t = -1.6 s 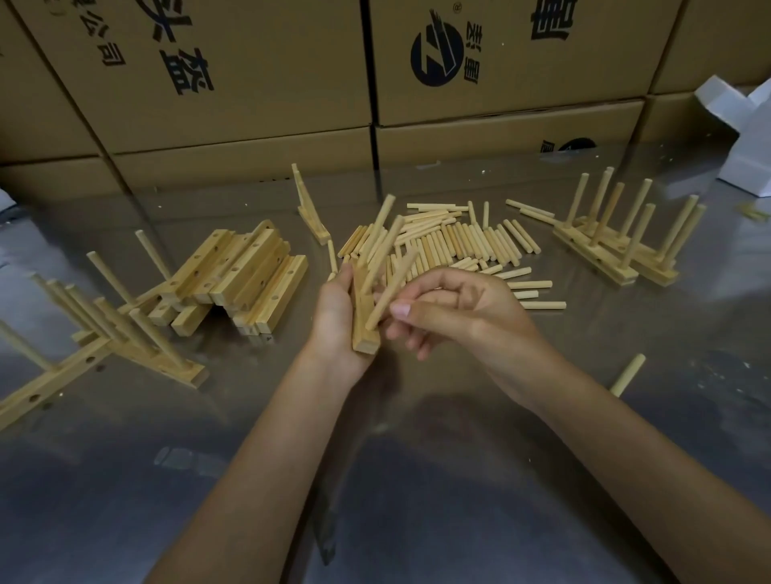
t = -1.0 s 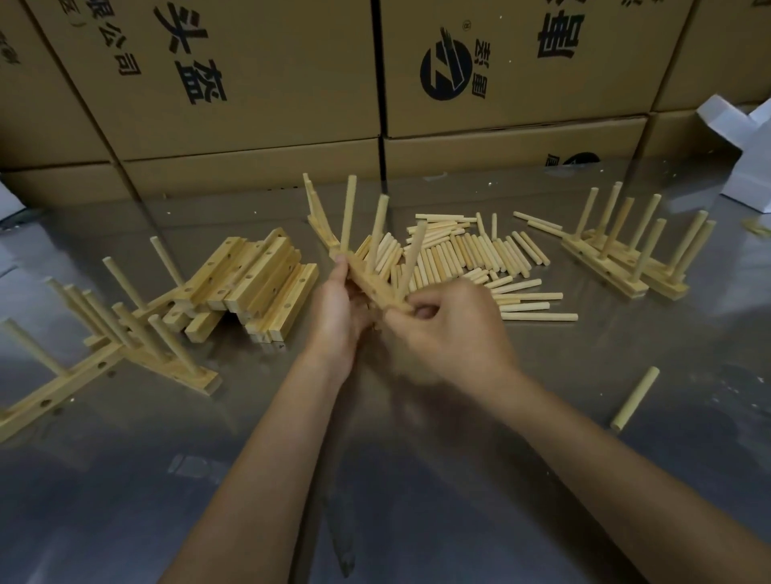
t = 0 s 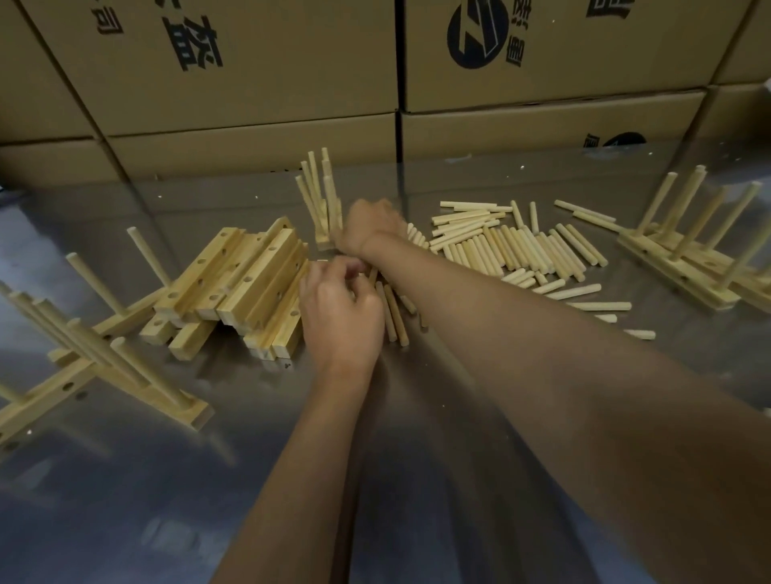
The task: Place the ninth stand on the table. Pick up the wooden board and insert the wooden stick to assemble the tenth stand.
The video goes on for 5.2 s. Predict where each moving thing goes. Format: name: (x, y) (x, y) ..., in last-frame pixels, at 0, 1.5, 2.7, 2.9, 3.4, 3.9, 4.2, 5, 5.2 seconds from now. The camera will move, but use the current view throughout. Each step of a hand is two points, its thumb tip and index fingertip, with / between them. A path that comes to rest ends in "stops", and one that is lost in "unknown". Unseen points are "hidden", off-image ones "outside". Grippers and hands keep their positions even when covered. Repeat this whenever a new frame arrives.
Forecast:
wooden stand with three pegs: (334, 217) (318, 217) stops
wooden board with three holes: hidden hidden (429, 345) (430, 346) (411, 351) (436, 361) (446, 363) (376, 337) (372, 331)
wooden dowel stick: (766, 453) (766, 453) (734, 490) (638, 428) (522, 314) (530, 331) (552, 330) (448, 264) (431, 250)
wooden dowel stick: hidden hidden hidden hidden hidden hidden (672, 347) (592, 329) (586, 339)
left hand: (349, 278)/(362, 267) (257, 271)/(262, 242) (423, 271)/(459, 295) (424, 277)/(459, 299) (424, 285)/(451, 307) (475, 309)/(498, 297) (491, 311)/(511, 292) (387, 274)/(415, 312) (379, 269)/(412, 291)
right hand: (334, 225)/(351, 225) (306, 337)/(289, 293) (699, 380)/(728, 374) (634, 390)/(621, 367) (503, 319)/(495, 314) (498, 322)/(498, 320) (512, 321)/(526, 304) (565, 325)/(559, 316) (563, 332)/(558, 327)

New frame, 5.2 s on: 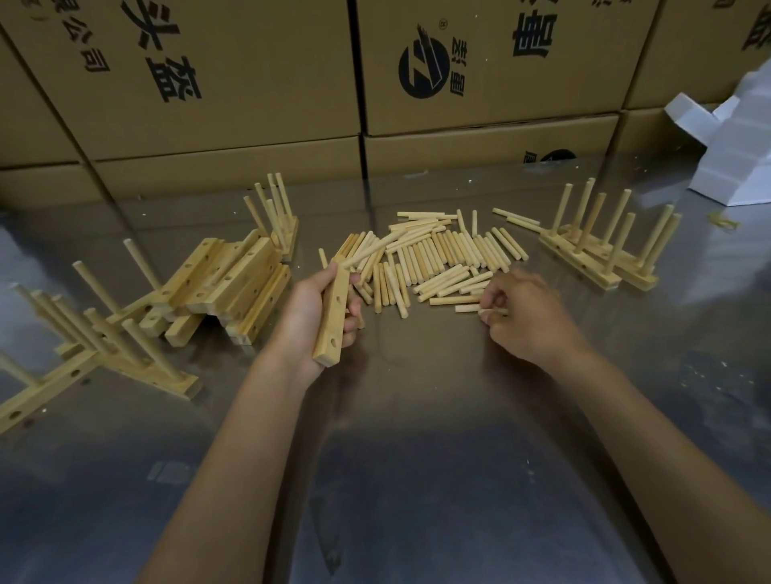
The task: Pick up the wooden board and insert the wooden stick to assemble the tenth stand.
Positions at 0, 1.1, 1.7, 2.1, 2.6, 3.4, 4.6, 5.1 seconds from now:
wooden board with three holes: (333, 315) (390, 339) (392, 335) (320, 309) (327, 310) (338, 309) (343, 305) (333, 290)
wooden dowel stick: (372, 248) (441, 283) (443, 278) (341, 241) (350, 240) (370, 244) (381, 251) (331, 223)
wooden dowel stick: (494, 312) (431, 325) (430, 320) (354, 265) (360, 266) (381, 273) (390, 289) (362, 246)
wooden dowel stick: hidden hidden hidden hidden (423, 312) (379, 332) (394, 335) (395, 276)
left hand: (336, 266)/(364, 282) (407, 275)/(410, 300) (405, 274)/(412, 297) (308, 264)/(337, 280) (317, 264)/(346, 277) (334, 259)/(366, 275) (333, 253)/(351, 260) (304, 252)/(332, 257)
right hand: (487, 312)/(482, 307) (416, 319)/(413, 327) (416, 313)/(411, 320) (430, 301)/(415, 283) (414, 324)/(425, 319) (385, 327)/(377, 323) (388, 340)/(391, 343) (392, 304)/(405, 317)

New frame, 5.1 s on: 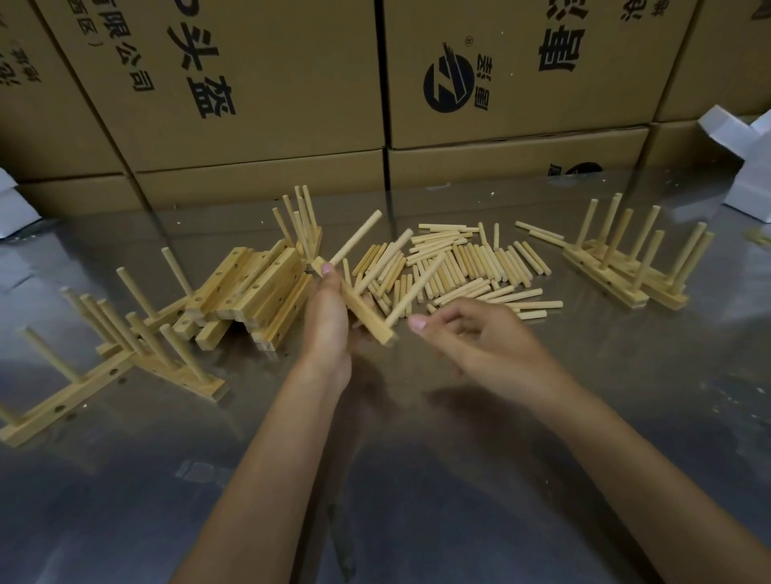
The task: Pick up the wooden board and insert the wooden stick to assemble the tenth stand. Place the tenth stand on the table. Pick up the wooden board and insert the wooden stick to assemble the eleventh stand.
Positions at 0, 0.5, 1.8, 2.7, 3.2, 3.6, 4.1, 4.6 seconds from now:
wooden board with three holes: (354, 301) (411, 290) (418, 357) (418, 358) (417, 359) (433, 296) (327, 248) (326, 248)
wooden dowel stick: (355, 237) (383, 219) (363, 316) (364, 317) (365, 319) (399, 233) (316, 211) (318, 208)
wooden dowel stick: (384, 260) (430, 239) (415, 320) (416, 320) (417, 320) (443, 253) (323, 213) hidden
wooden dowel stick: (416, 289) (487, 257) (468, 319) (471, 317) (470, 323) (495, 275) (331, 215) hidden
left hand: (328, 263)/(354, 269) (383, 266)/(389, 258) (388, 358)/(383, 346) (388, 357)/(382, 345) (381, 364)/(383, 345) (342, 317)/(352, 297) (337, 300)/(339, 293) (336, 306)/(341, 295)
right hand: (412, 317)/(425, 330) (459, 286)/(448, 294) (451, 346)/(449, 343) (453, 337)/(452, 329) (451, 354)/(457, 338) (460, 325)/(474, 314) (326, 246)/(338, 246) (270, 242)/(301, 262)

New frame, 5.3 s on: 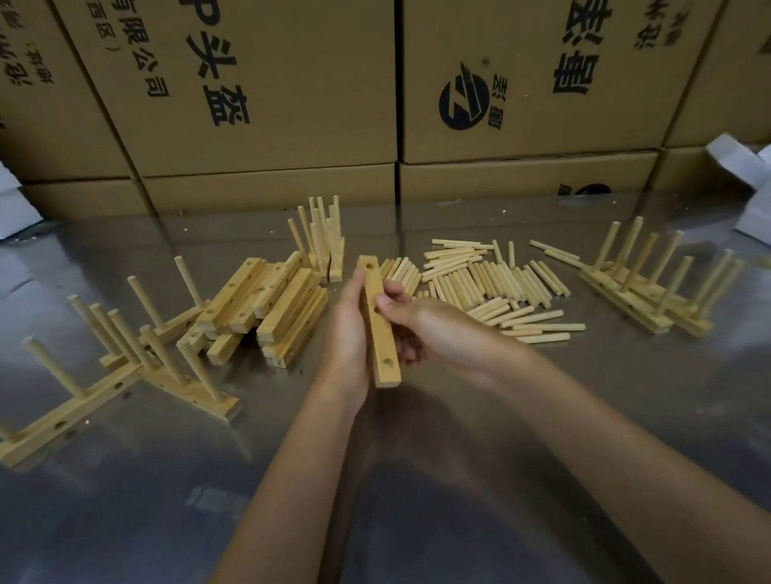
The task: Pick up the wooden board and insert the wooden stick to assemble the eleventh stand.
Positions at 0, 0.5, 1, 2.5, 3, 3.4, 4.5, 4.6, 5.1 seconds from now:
wooden board with three holes: (379, 321) (391, 346) (404, 363) (390, 345) (413, 356) (423, 356) (354, 337) (365, 339) (389, 346)
wooden dowel stick: hidden (461, 344) (461, 320) (422, 274) (450, 305) (467, 297) (377, 268) (389, 269) (410, 275)
wooden dowel stick: hidden hidden hidden (476, 318) (441, 340) (460, 336) (373, 293) (388, 293) (408, 306)
wooden dowel stick: hidden hidden hidden hidden hidden hidden (415, 351) (423, 336) (415, 361)
left hand: (357, 267)/(409, 296) (392, 288)/(412, 321) (424, 307)/(442, 289) (396, 301)/(423, 321) (426, 304)/(435, 325) (426, 301)/(440, 323) (352, 304)/(380, 314) (362, 306)/(389, 313) (383, 304)/(403, 306)
right hand: (373, 300)/(359, 311) (473, 346)/(482, 350) (473, 326)/(454, 310) (493, 326)/(481, 319) (447, 344)/(426, 327) (446, 334)/(443, 323) (434, 362)/(440, 366) (442, 350)/(437, 343) (425, 360)/(407, 355)

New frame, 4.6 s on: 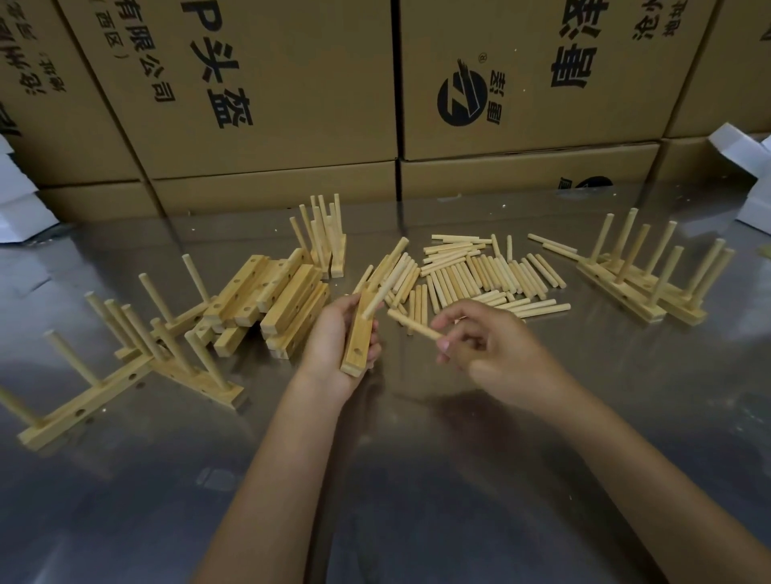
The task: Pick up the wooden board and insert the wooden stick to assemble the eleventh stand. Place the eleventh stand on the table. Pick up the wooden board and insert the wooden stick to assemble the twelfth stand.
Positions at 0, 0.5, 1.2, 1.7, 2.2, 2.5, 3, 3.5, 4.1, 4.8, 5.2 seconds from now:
wooden board with three holes: (360, 329) (376, 335) (387, 330) (366, 318) (375, 251) (358, 254) (350, 253) stops
wooden board with three holes: (288, 297) (288, 297) (288, 297) (288, 297) (288, 297) (288, 297) (288, 297) (285, 298) (349, 261) (345, 322) (386, 329)
wooden dowel stick: (387, 264) (406, 269) (404, 256) (351, 243) (366, 201) (347, 217) (346, 213) hidden hidden hidden hidden
wooden dowel stick: (385, 287) (405, 299) (405, 287) (357, 273) (385, 216) (354, 221) (347, 227) hidden hidden hidden hidden
wooden dowel stick: (417, 326) (408, 349) (413, 325) (369, 302) (412, 229) (361, 224) (349, 239) hidden hidden hidden hidden
wooden dowel stick: hidden hidden hidden hidden hidden hidden hidden hidden hidden (411, 329) (444, 309)
left hand: (360, 299)/(387, 306) (380, 297)/(399, 299) (380, 295)/(406, 301) (353, 292)/(381, 299) (332, 294)/(330, 281) (356, 316)/(360, 294) (363, 311)/(368, 295) (355, 322)/(339, 305) (353, 304)/(367, 301) (327, 284)/(356, 286) (390, 294)/(407, 279)
right hand: (436, 340)/(430, 332) (418, 348)/(400, 344) (406, 335)/(420, 292) (359, 364)/(379, 344) (387, 265)/(397, 283) (348, 249)/(367, 259) (361, 278)/(361, 275) (264, 289)/(302, 304) (360, 246)/(339, 269) (421, 335)/(417, 320) (461, 325)/(455, 319)

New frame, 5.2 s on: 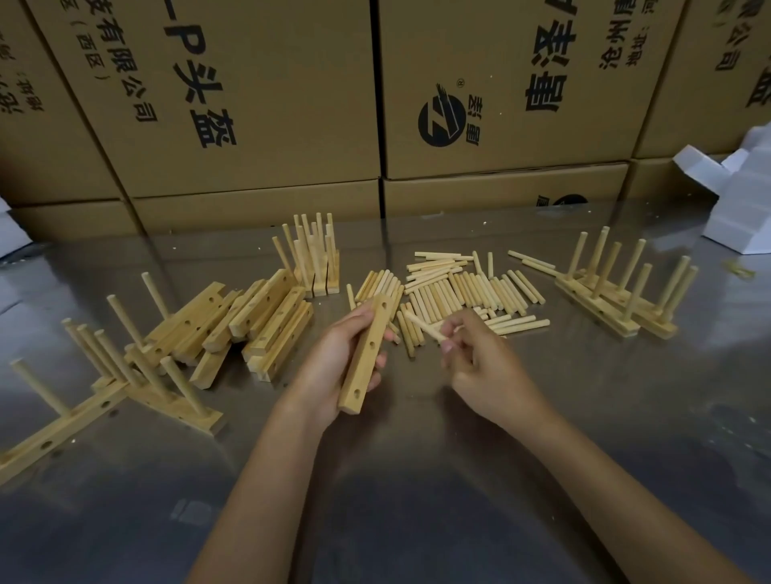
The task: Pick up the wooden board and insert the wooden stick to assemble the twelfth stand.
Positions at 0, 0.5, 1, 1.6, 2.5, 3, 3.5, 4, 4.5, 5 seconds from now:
wooden board with three holes: (369, 349) (384, 367) (393, 372) (326, 343) (357, 345) (369, 355) (381, 354) stops
wooden dowel stick: (425, 328) (438, 326) (442, 334) (363, 285) (405, 283) (424, 301) (445, 310) stops
wooden dowel stick: hidden hidden hidden (447, 332) (405, 330) (419, 339) (433, 354) stops
left hand: (372, 314)/(389, 298) (407, 327)/(419, 304) (413, 329)/(426, 306) (324, 304)/(331, 295) (366, 305)/(380, 306) (379, 315)/(392, 314) (391, 316)/(400, 304) (400, 321)/(410, 316) (400, 319)/(407, 306) (396, 315)/(406, 298)
right hand: (443, 343)/(436, 338) (452, 330)/(437, 328) (456, 336)/(441, 341) (444, 331)/(440, 332) (426, 331)/(409, 323) (442, 334)/(422, 332) (423, 355)/(407, 349) (428, 356)/(412, 363) (426, 357)/(410, 360) (419, 354)/(407, 354)

